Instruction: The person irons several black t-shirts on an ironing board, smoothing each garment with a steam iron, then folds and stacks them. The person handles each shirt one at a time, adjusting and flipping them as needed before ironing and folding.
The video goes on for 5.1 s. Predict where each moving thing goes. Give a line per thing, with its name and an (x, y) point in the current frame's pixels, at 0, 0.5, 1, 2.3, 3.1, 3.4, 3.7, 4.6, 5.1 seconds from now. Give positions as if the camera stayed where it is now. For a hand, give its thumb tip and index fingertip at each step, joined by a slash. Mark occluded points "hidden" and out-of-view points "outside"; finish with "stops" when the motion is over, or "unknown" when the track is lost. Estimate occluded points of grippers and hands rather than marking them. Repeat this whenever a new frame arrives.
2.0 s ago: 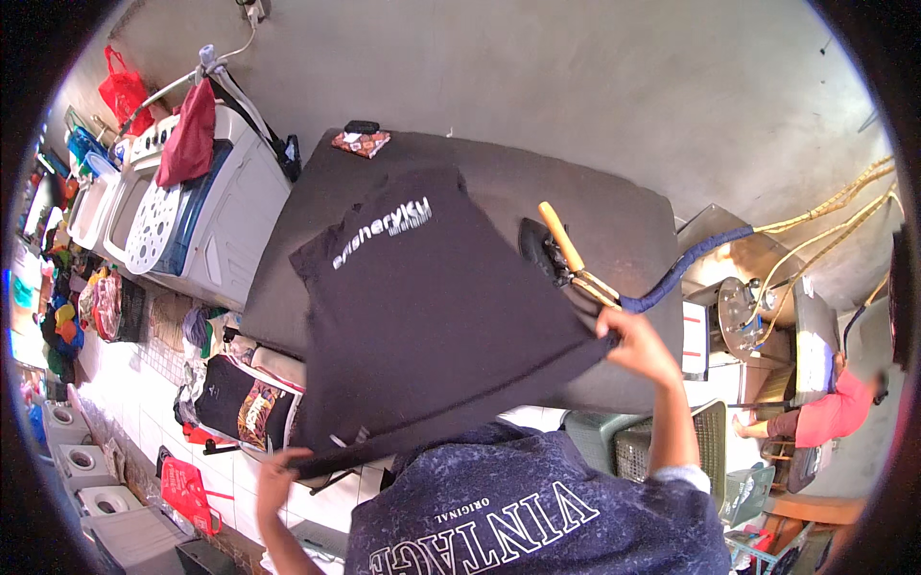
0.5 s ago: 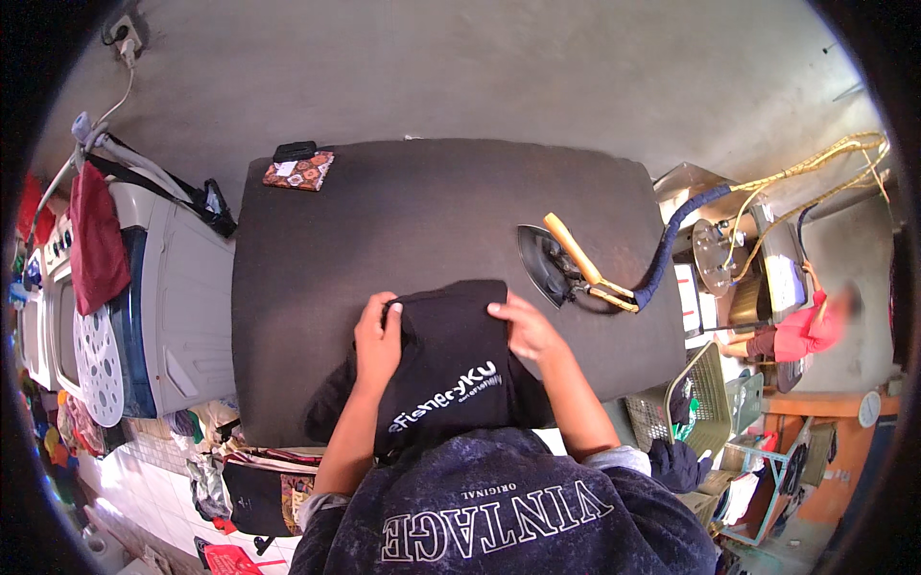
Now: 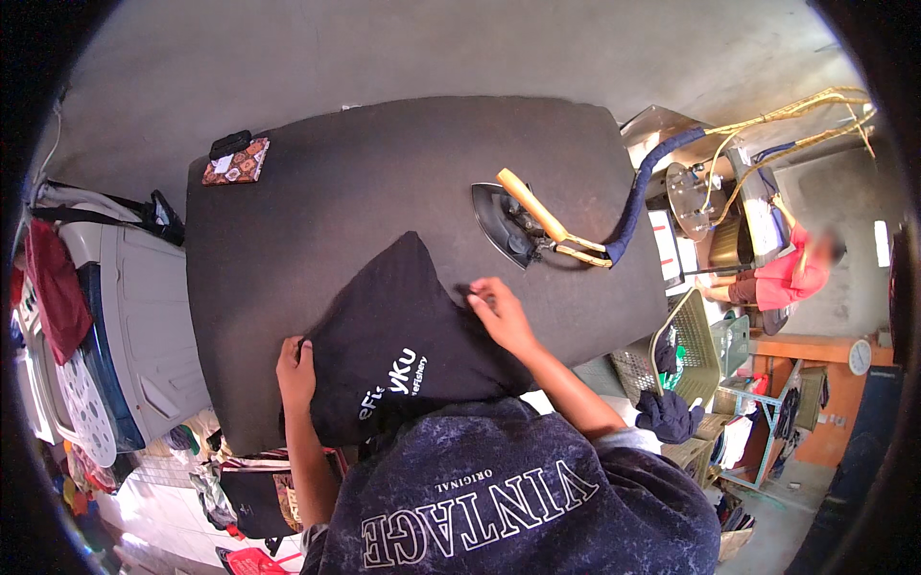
black t-shirt with white lettering: (403, 352) (386, 357) (405, 341) (398, 370) (411, 363) (411, 360) (392, 363) stops
steam iron with yellow handle: (515, 218) (515, 218) (515, 218) (515, 218) (515, 218) (515, 218) (518, 219) (398, 297) (389, 303)
left hand: (307, 339)/(304, 341) (311, 317)/(304, 315) (313, 311)/(306, 307) (393, 277)/(404, 273) (396, 248)/(399, 228) (387, 298)/(376, 272) (321, 339)/(311, 331) (314, 350)/(311, 357) (314, 349)/(310, 356)
right hand: (472, 295)/(476, 285) (431, 292)/(424, 287) (515, 214)/(499, 197) (420, 308)/(425, 300) (458, 295)/(464, 275) (419, 308)/(426, 266) (511, 198)/(533, 186) (373, 291)/(392, 267) (364, 306)/(375, 279)

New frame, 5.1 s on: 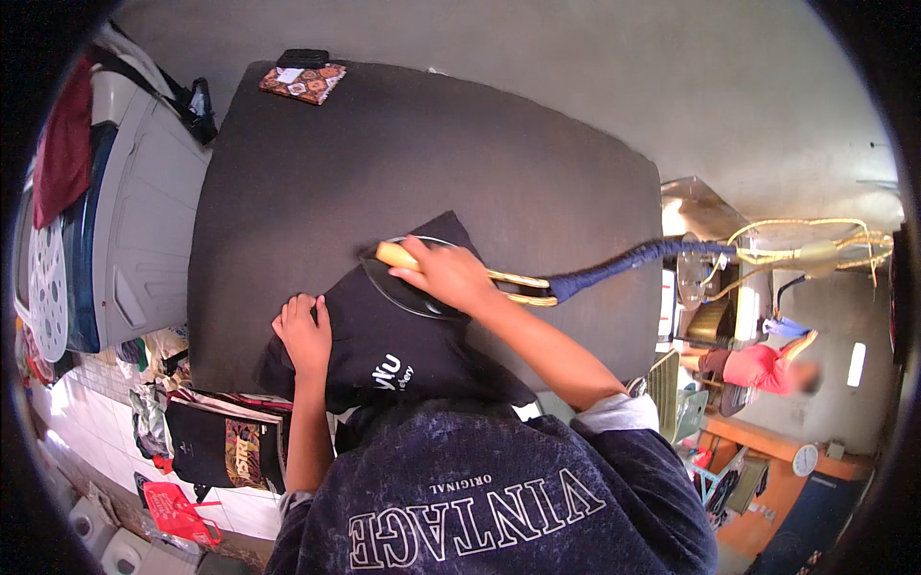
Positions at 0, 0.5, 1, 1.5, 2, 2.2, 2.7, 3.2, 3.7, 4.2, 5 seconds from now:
black t-shirt with white lettering: (391, 348) (391, 348) (354, 376) (632, 404) (627, 505) outside (455, 403) (405, 328) (412, 343) (421, 340) (402, 332)
steam iron with yellow handle: (417, 276) (510, 314) (583, 290) stops
left hand: (319, 300)/(313, 306) (343, 280)/(329, 279) (276, 382)/(279, 351) (403, 443)/(405, 418) (600, 331)/(589, 252) unknown
right hand: (397, 271)/(414, 247) (510, 312)/(529, 295) (479, 426)/(480, 408) (660, 493)/(666, 483) (724, 514)/(732, 506) (745, 536)/(754, 532) (589, 541)/(589, 531) (508, 409)/(515, 399) (476, 314)/(489, 306) (504, 313)/(513, 311) (583, 261)/(597, 267)

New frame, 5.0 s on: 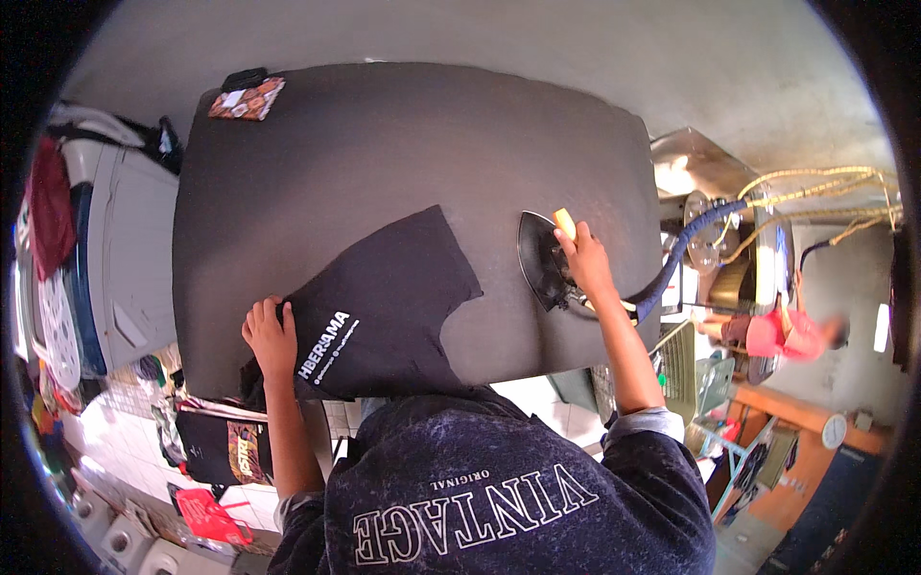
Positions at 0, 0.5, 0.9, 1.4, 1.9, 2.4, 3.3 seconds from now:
black t-shirt with white lettering: (386, 319) (386, 319) (386, 319) (389, 319) (288, 390) (347, 250) (347, 261)
steam iron with yellow handle: (554, 259) (364, 271) (428, 253) (562, 265) (584, 267) stops
left hand: (286, 305)/(277, 301) (279, 308)/(272, 312) (278, 308)/(272, 310) (337, 273)/(324, 273) (72, 395)/(76, 366) (183, 273)/(174, 263) (224, 362)/(235, 359)
right hand: (553, 233)/(572, 237) (343, 261)/(362, 238) (418, 229)/(442, 217) (553, 237)/(582, 227) (474, 395)/(478, 395) (528, 249)/(539, 233) (572, 292)/(571, 283)

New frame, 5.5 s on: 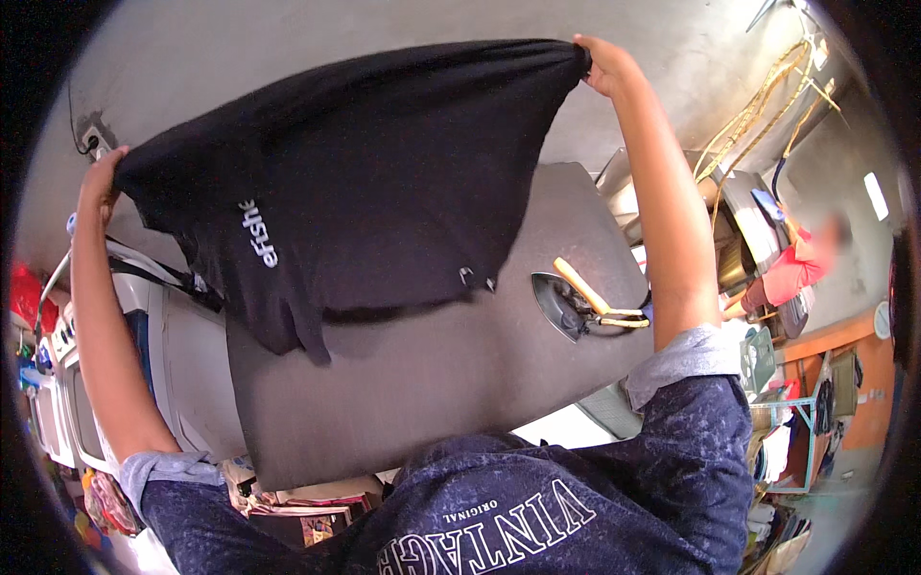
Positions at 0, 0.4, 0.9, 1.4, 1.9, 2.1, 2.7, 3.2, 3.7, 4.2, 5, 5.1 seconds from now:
black t-shirt with white lettering: (367, 187) (340, 135) (406, 306) (408, 333) (410, 338) (410, 341) (411, 342) (412, 343) (408, 339) (417, 330) stops
left hand: (122, 148)/(127, 152) (105, 173)/(114, 169) (242, 398)/(242, 390) (304, 443)/(304, 447) (324, 467)/(330, 480) (332, 471)/(328, 476) (322, 469)/(316, 473) (317, 419)/(291, 411) (299, 386)/(287, 375) (285, 263)/(281, 271) (338, 255)/(348, 243) (333, 257)/(338, 246)
right hand: (571, 33)/(567, 39) (618, 67)/(623, 67) (598, 304)/(601, 298) (570, 376)/(572, 371) (571, 375)/(573, 370) (570, 375)/(572, 370) (573, 377)/(576, 370) (536, 375)/(549, 343) (526, 366)/(526, 362) (489, 216)/(491, 208) (496, 218)/(493, 209) (501, 220)/(499, 212)

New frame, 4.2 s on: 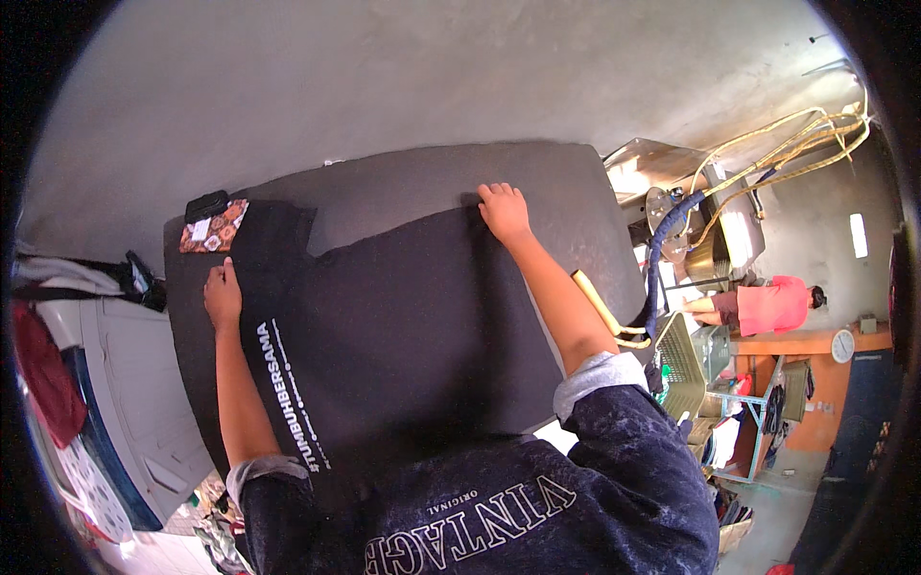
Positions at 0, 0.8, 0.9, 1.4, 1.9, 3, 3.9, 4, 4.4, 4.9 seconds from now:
steam iron with yellow handle: (590, 306) (590, 306) (590, 306) (590, 306) (590, 306) (339, 487) (554, 348) (518, 365) (325, 393) (267, 355)
left hand: (227, 264)/(222, 271) (295, 259)/(308, 241) (289, 259)/(294, 244) (323, 284)/(309, 255) (320, 466)/(291, 454) (308, 498)/(311, 501) (257, 443)/(236, 438) (246, 429)/(235, 429) (238, 419)/(240, 425) (242, 422)/(243, 427)
right hand: (481, 205)/(484, 196) (487, 206)/(484, 195) (492, 209)/(489, 198) (468, 228)/(490, 201) (528, 386)/(553, 353) (321, 489)/(316, 463) (550, 325)/(565, 319) (518, 352)/(531, 332) (324, 396)/(320, 367) (248, 345)/(256, 316)

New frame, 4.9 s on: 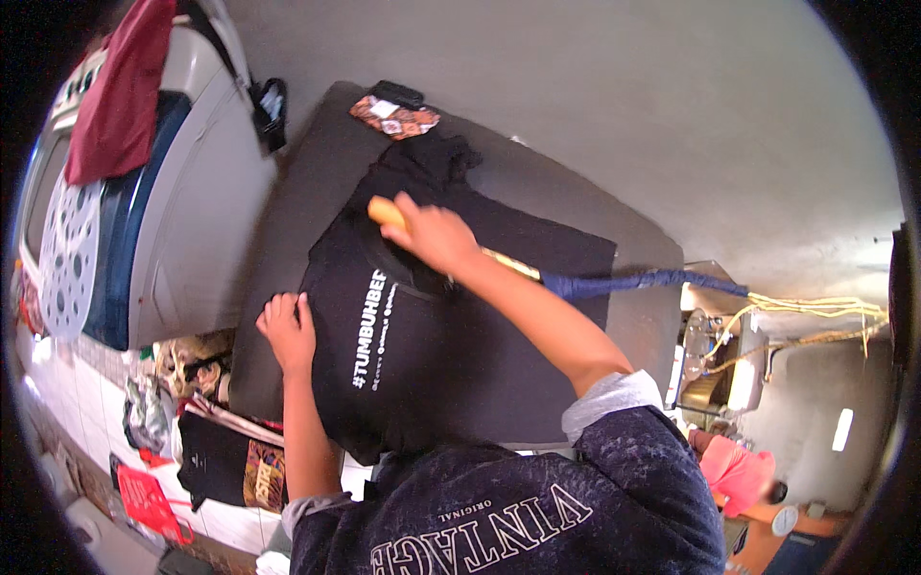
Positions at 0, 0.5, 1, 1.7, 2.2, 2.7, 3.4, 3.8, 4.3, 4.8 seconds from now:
black t-shirt with white lettering: (453, 316) (453, 316) (453, 316) (453, 316) (453, 316) (453, 316) (438, 300) (468, 318) (461, 282) (460, 283)
steam iron with yellow handle: (409, 247) (526, 255) (587, 274) (604, 358) (481, 404) (571, 409) (648, 386) stops
left hand: (303, 297)/(298, 302) (295, 298)/(289, 303) (294, 293)/(285, 299) (428, 343)/(421, 309) (361, 374)/(341, 348) (487, 377)/(477, 347) (321, 416)/(317, 410) (317, 418)/(320, 402) (306, 333)/(296, 332) (290, 331)/(282, 336)
right hand: (387, 229)/(409, 210) (534, 226)/(554, 228) (604, 244)/(615, 254) (622, 337)/(630, 345) (456, 413)/(465, 387) (575, 399)/(591, 397) (601, 408)/(612, 392) (608, 395)/(606, 393) (600, 343)/(593, 347) (602, 352)/(606, 356)

